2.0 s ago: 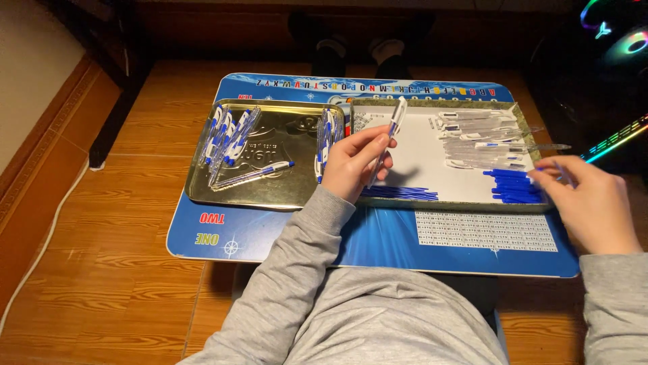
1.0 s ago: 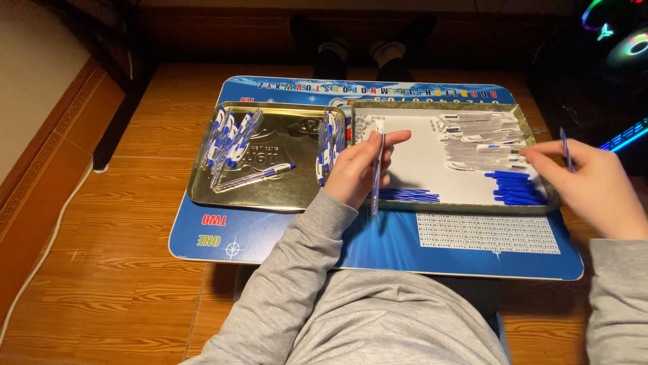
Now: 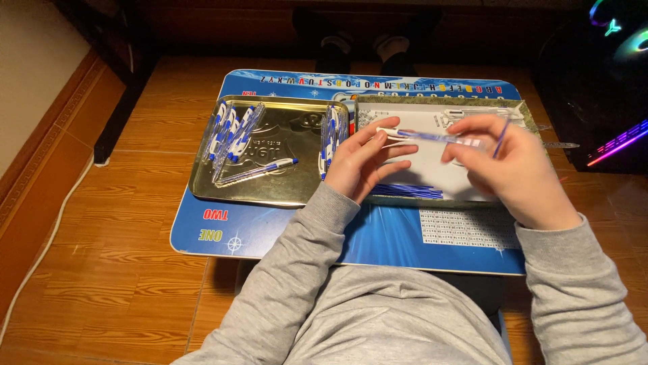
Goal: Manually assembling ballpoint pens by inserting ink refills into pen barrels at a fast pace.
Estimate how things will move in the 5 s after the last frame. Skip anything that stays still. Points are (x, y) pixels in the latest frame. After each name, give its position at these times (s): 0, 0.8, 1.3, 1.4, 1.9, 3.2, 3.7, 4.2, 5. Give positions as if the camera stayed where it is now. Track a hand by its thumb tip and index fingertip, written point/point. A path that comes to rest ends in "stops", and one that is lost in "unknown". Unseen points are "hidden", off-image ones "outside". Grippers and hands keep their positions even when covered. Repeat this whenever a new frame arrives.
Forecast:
blue ink refill: (501, 137) (510, 125) (513, 121) (516, 122) (495, 121) (456, 78) (401, 112) (393, 110) (425, 71)
clear pen barrel with white clip: (430, 137) (571, 48) hidden hidden hidden hidden hidden hidden hidden
blue ink refill: hidden (405, 103) (400, 102) (400, 103) (401, 104) (396, 102) (396, 99) (397, 101) (396, 80)
left hand: (383, 135)/(395, 118) (360, 124)/(379, 113) (355, 123)/(374, 114) (355, 123)/(374, 113) (355, 123)/(374, 114) (355, 124)/(365, 113) stops
right hand: (458, 154)/(451, 131) (620, 36)/(614, 23) (512, 122)/(513, 112) (512, 126)/(514, 115) (487, 125)/(485, 114) (422, 87)/(408, 81) (388, 118)/(389, 133) (375, 119)/(381, 129) (397, 86)/(387, 73)

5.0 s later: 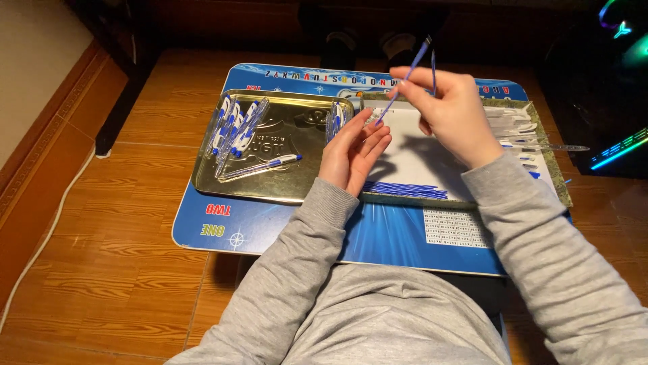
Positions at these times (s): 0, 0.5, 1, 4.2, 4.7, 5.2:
blue ink refill: (433, 73) (411, 144) (401, 164) hidden (411, 98) (399, 115)
clear pen barrel with white clip: (259, 168) (259, 168) (259, 168) (334, 105) (361, 102) (366, 105)
blue pen plunger: (299, 156) (299, 156) (299, 156) (327, 56) (335, 61) (349, 63)
left hand: (359, 122)/(368, 112) (360, 126)/(372, 116) (360, 126)/(372, 118) (329, 74)/(334, 70) (353, 80)/(354, 77) (362, 82)/(363, 85)
right hand: (405, 87)/(395, 74) (415, 152)/(409, 149) (399, 183)/(401, 179) unknown

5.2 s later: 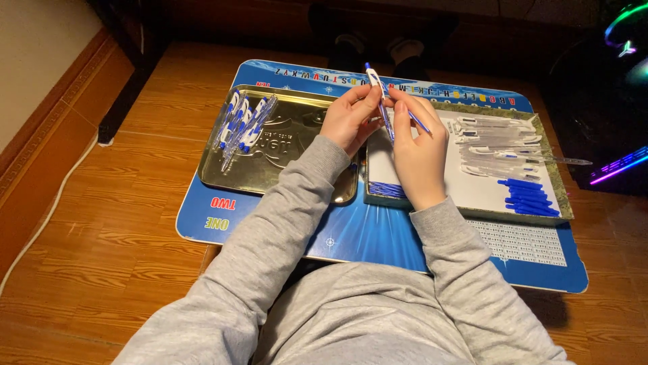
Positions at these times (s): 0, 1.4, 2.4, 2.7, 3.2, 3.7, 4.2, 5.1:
blue ink refill: (416, 120) (442, 88) (402, 173) (411, 165) (526, 185) (540, 189) (545, 190) (506, 95)
clear pen barrel with white clip: (383, 108) (407, 114) (381, 117) (381, 118) (380, 120) (379, 120) (381, 124) (444, 105)
blue pen plunger: (368, 66) (427, 94) hidden hidden (521, 193) hidden hidden hidden
left hand: (378, 85)/(378, 89) (410, 119)/(406, 119) (386, 91)/(399, 105) (386, 92)/(398, 105) (384, 92)/(402, 108) (379, 92)/(399, 100) (377, 96)/(389, 87) (399, 116)/(405, 113)
right hand: (399, 102)/(387, 89) (422, 93)/(411, 87) (405, 182)/(400, 181) (416, 177)/(406, 172) (521, 199)/(522, 190) (537, 205)/(539, 200) (536, 209)/(542, 198) (468, 110)/(462, 92)

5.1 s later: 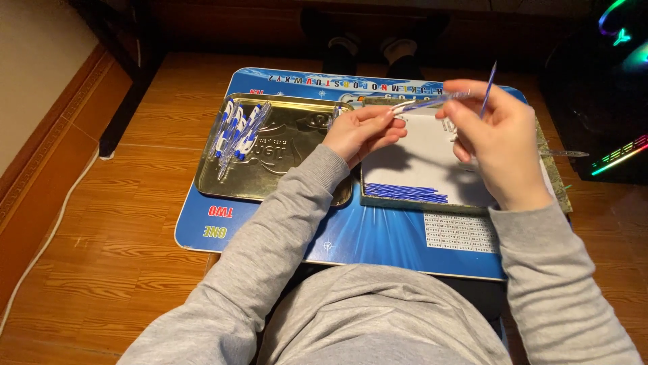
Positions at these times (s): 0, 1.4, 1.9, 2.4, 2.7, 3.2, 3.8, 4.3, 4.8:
blue ink refill: (488, 89) (522, 126) (517, 129) (533, 128) (526, 122) (587, 78) (585, 80) (530, 109) (527, 138)
clear pen barrel with white clip: (430, 101) hidden hidden (521, 124) (536, 106) (562, 71) (563, 99) hidden hidden
blue ink refill: hidden (414, 74) (413, 73) (411, 68) (410, 65) (407, 65) stops
right hand: (452, 106)/(445, 88) (510, 139)/(518, 126) (506, 140)/(513, 134) (521, 130)/(530, 123) (516, 134)/(523, 127) (567, 94)/(568, 83) (574, 88)/(561, 85) (524, 115)/(527, 110) (524, 156)/(536, 152)

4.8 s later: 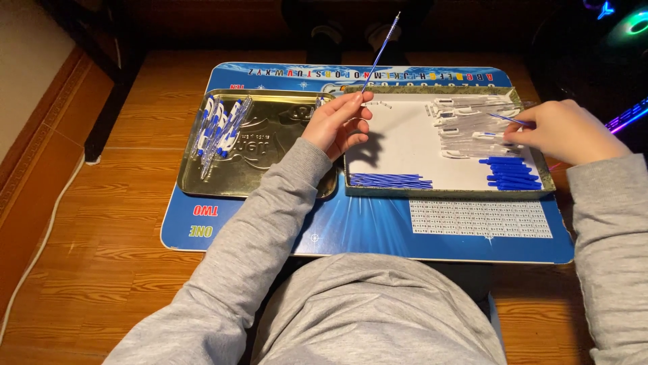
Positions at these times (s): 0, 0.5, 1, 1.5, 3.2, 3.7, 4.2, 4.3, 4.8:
blue ink refill: (509, 120) (475, 126) (454, 71) (398, 91) hidden hidden hidden hidden (457, 53)
blue ink refill: (379, 56) (379, 56) (400, 71) (368, 56) (365, 66) (367, 68) (369, 69) (376, 72) (399, 85)
left hand: (358, 98)/(371, 93) (358, 99)/(371, 94) (366, 108)/(369, 103) (349, 95)/(354, 96) (346, 99)/(351, 101) (349, 100)/(353, 102) (350, 103)/(354, 104) (357, 107)/(360, 108) (369, 116)/(371, 116)
right hand: (507, 138)/(519, 133) (476, 146)/(481, 137) (437, 85)/(426, 83) (379, 101)/(382, 110) (602, 73)/(619, 53) unknown

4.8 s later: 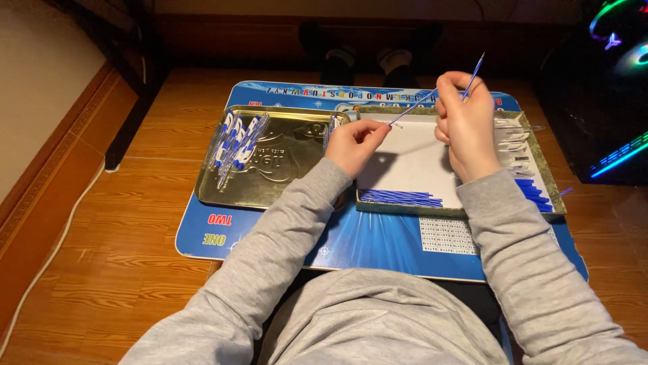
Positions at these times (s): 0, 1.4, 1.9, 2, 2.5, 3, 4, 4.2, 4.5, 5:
blue ink refill: (473, 77) (385, 154) (377, 166) (379, 167) (388, 158) (392, 155) (427, 120) (441, 111) (482, 76) (413, 80)
clear pen with white clip and blue button: hidden hidden hidden hidden hidden hidden (378, 122) (391, 113) (422, 107) (398, 145)
left hand: (385, 133)/(387, 134) (349, 109)/(362, 111) (363, 120)/(362, 125) (354, 122)/(350, 125) (318, 133)/(306, 122) (305, 132)/(288, 121) (340, 89)/(336, 74) (355, 97)/(353, 88) (388, 114)/(390, 112) (397, 123)/(401, 123)
right hand: (441, 82)/(438, 78) (384, 177)/(390, 172) (385, 188)/(392, 190) (384, 188)/(392, 191) (386, 179)/(386, 179) (387, 169)/(382, 169) (414, 130)/(400, 131) (424, 115)/(410, 109) (442, 89)/(435, 86) (403, 99)/(395, 114)

